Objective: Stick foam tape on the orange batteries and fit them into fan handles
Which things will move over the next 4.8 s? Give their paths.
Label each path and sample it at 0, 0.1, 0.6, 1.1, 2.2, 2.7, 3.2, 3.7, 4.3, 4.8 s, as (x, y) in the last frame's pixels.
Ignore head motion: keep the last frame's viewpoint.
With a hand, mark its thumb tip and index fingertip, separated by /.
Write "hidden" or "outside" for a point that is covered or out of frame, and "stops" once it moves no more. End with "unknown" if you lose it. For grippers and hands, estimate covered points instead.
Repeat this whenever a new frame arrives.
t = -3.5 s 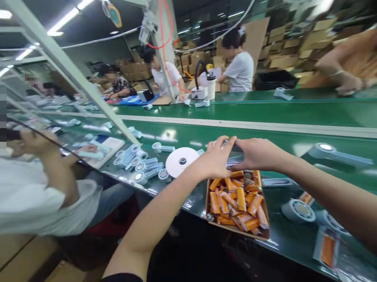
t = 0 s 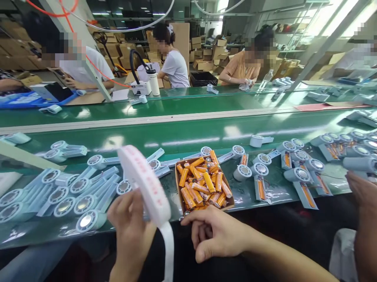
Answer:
white foam tape roll: (143, 186) (159, 182) (156, 190) (164, 189) (189, 199) (193, 183) stops
orange battery: hidden hidden hidden (210, 175) (286, 142) (291, 176) (291, 167) (227, 132) (213, 134) (219, 133)
light blue fan housing: (233, 153) (233, 153) (233, 153) (233, 153) (233, 153) (233, 153) (206, 137) stops
left hand: (153, 206)/(147, 189) (154, 205)/(152, 187) (163, 209)/(153, 190) (164, 207)/(169, 188) (194, 222)/(195, 193) (222, 152)/(216, 153) (199, 136)/(195, 132) (198, 144)/(204, 139) (198, 143)/(200, 145) (203, 137)/(204, 139)
right hand: (191, 269)/(185, 249) (188, 281)/(196, 273) (216, 180)/(205, 181) (215, 180)/(215, 172) (278, 146)/(274, 143) (298, 173)/(287, 164) (289, 164)/(284, 159) (226, 127)/(231, 126) (208, 133)/(212, 129) (207, 145)/(205, 144)

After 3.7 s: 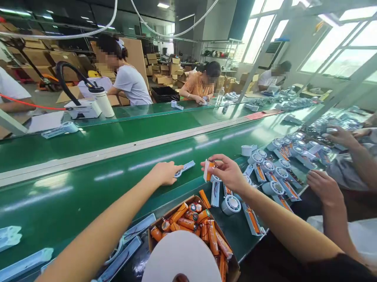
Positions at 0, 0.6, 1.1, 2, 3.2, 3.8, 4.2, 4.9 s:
white foam tape roll: (181, 265) (181, 265) (181, 265) (156, 263) (151, 251) (155, 251) (164, 268) (186, 252)
orange battery: (209, 170) (190, 167) (198, 165) (218, 160) stops
orange battery: hidden hidden hidden hidden (224, 221) (213, 242) (219, 215) (278, 194)
light blue fan housing: (181, 169) (181, 175) (181, 173) (207, 160) stops
light blue fan housing: (99, 251) (99, 251) (99, 251) (99, 251) (99, 251) (99, 251) (99, 251) (110, 222)
left hand: (174, 179)/(180, 169) (175, 178)/(177, 178) (179, 168)/(180, 168) outside/(154, 277) outside/(157, 253) outside/(164, 259) outside/(176, 265) (116, 222)/(116, 214)
right hand: (208, 168)/(211, 161) (185, 168)/(188, 160) (185, 178)/(183, 174) outside (226, 240)/(228, 210) (215, 268)/(197, 228) (231, 198)/(227, 189) (273, 197)/(281, 191)

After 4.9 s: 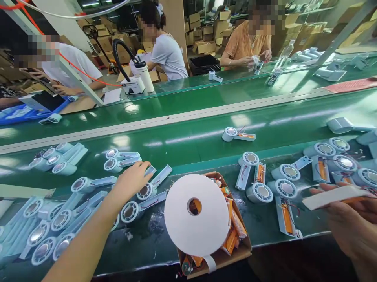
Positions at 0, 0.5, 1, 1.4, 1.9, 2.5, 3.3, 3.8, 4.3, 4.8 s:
orange battery: (339, 197) (250, 165) (203, 148) (203, 150) (203, 146) hidden hidden hidden hidden (218, 149)
light blue fan housing: (144, 173) (141, 173) (190, 156) (196, 155) (196, 153) (197, 152) (200, 151) (205, 145) (212, 148) (212, 148)
left hand: (147, 174)/(149, 169) (138, 179)/(144, 176) (183, 157)/(186, 159) (184, 153)/(187, 157) unknown

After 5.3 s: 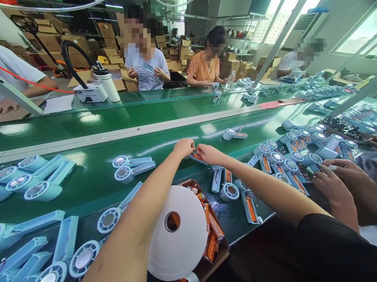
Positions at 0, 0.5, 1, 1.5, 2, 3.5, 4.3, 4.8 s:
white foam tape roll: (176, 230) (176, 230) (176, 230) (176, 230) (176, 230) (122, 243) (181, 254) (180, 253)
orange battery: (198, 157) (202, 154) (205, 151) (208, 149) (237, 141) stops
orange battery: hidden hidden hidden hidden hidden (181, 205) (271, 142) (216, 152)
light blue fan housing: (193, 157) (194, 154) (199, 154) (204, 151) (230, 144) stops
light blue fan housing: (131, 172) (131, 172) (131, 172) (131, 172) (131, 172) (131, 172) (131, 172) (182, 163)
left hand: (196, 150)/(192, 149) (198, 149)/(195, 147) (203, 148)/(199, 147) (205, 148)/(202, 146) (196, 148)/(195, 138) (123, 276)/(123, 256) outside/(182, 254) (174, 167)/(176, 167)
right hand: (197, 153)/(196, 155) (198, 154)/(195, 153) (203, 154)/(201, 155) (205, 154)/(209, 155) (220, 144)/(219, 147) (172, 224)/(174, 219) (260, 148)/(257, 148) (211, 154)/(211, 140)

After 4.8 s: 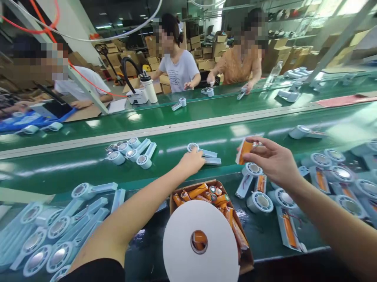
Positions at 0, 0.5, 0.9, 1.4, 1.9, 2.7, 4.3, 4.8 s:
white foam tape roll: (200, 244) (200, 244) (200, 244) (200, 244) (200, 244) (200, 244) hidden (152, 210)
orange battery: (245, 152) (219, 156) (219, 162) hidden hidden hidden (215, 156) (215, 156)
light blue fan housing: (206, 161) (210, 164) (213, 165) (213, 163) (219, 163) (217, 159) (210, 145) (210, 145)
left hand: (199, 163)/(200, 164) (202, 167)/(203, 166) (202, 163)/(205, 166) (204, 163)/(207, 165) (218, 164)/(215, 159) (214, 155)/(217, 155) unknown
right hand: (239, 153)/(240, 139) (215, 159)/(212, 153) (217, 163)/(214, 158) (220, 166)/(218, 164) (223, 164)/(220, 161) (221, 166)/(218, 163) (182, 215)/(180, 211) (189, 214)/(187, 203)

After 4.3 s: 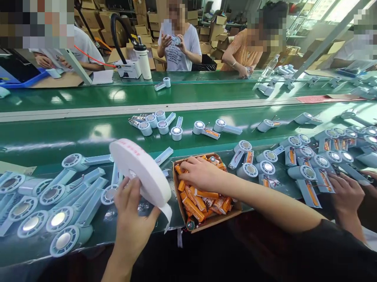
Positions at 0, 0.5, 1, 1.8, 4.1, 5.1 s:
white foam tape roll: hidden (161, 173) (168, 170) (209, 170) (141, 179) (170, 175)
orange battery: hidden (203, 156) (207, 171) (289, 121) (263, 129) (263, 129)
orange battery: hidden hidden hidden hidden (202, 192) (212, 163)
light blue fan housing: (226, 127) (226, 127) (226, 127) (243, 122) (255, 124) (255, 124)
right hand: (184, 181)/(181, 179) (202, 167)/(197, 162) (204, 177)/(213, 176) (293, 119)/(298, 111) (198, 205)/(197, 194) (207, 179)/(202, 169)

